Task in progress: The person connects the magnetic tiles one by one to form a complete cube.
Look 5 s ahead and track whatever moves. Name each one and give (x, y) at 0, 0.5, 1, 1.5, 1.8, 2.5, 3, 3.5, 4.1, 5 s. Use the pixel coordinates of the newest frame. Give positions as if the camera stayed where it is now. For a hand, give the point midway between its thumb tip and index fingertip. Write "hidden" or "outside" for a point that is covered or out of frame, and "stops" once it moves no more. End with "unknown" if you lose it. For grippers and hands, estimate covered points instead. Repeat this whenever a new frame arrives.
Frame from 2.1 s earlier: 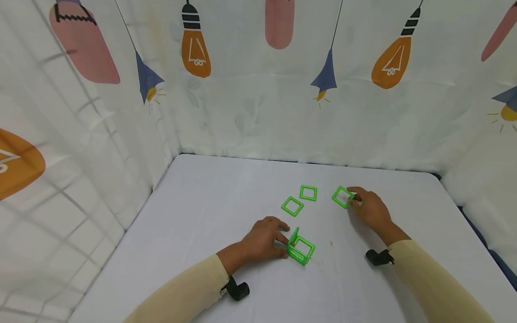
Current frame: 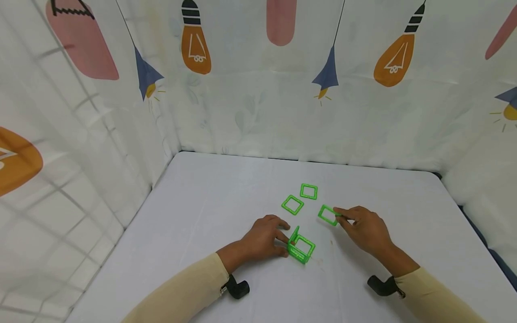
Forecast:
green square magnetic tile: (329, 215) (324, 220) (318, 225) (313, 229) (311, 230) (309, 233) stops
right hand: (331, 218) (325, 223) (319, 228) (314, 231) (312, 232) (310, 235) stops

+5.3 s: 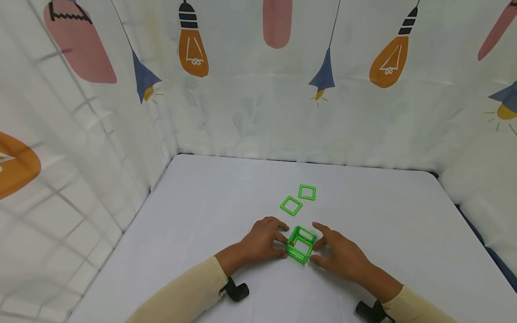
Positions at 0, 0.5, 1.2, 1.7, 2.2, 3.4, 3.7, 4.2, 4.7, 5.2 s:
green square magnetic tile: (306, 234) (305, 234) (301, 232) (295, 233) (289, 236) stops
right hand: (305, 244) (300, 246) (303, 242) (302, 240) (299, 237) (299, 207) (295, 205) (290, 205) stops

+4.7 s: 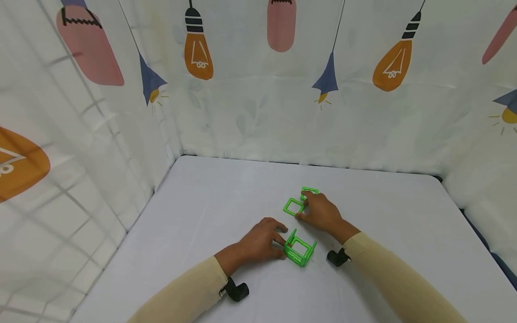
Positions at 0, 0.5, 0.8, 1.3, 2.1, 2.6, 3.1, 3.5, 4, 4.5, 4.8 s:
green square magnetic tile: (294, 207) (299, 206) (299, 207) (303, 208) (309, 214) (308, 222) (309, 229) (306, 234) stops
right hand: (293, 206) (295, 210) (296, 209) (300, 208) (309, 217) (309, 225) (310, 233) (307, 237) stops

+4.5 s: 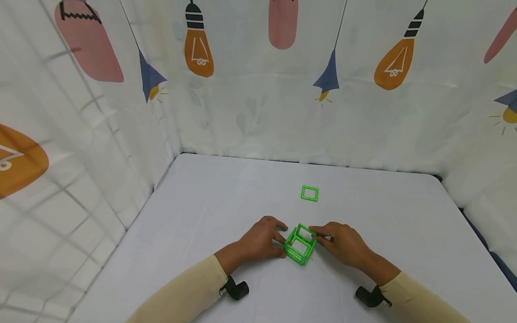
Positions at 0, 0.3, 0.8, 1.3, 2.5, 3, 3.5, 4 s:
right hand: (307, 238) (307, 238) (308, 239) (306, 246) (299, 242) (307, 228) (314, 206) (311, 196)

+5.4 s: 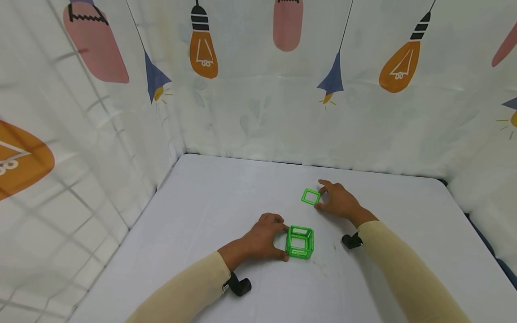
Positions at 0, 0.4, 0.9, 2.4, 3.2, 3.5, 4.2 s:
green square magnetic tile: (311, 197) (312, 201) (313, 206) (306, 225) (301, 236) stops
right hand: (311, 195) (312, 196) (313, 200) (306, 219) (300, 229) stops

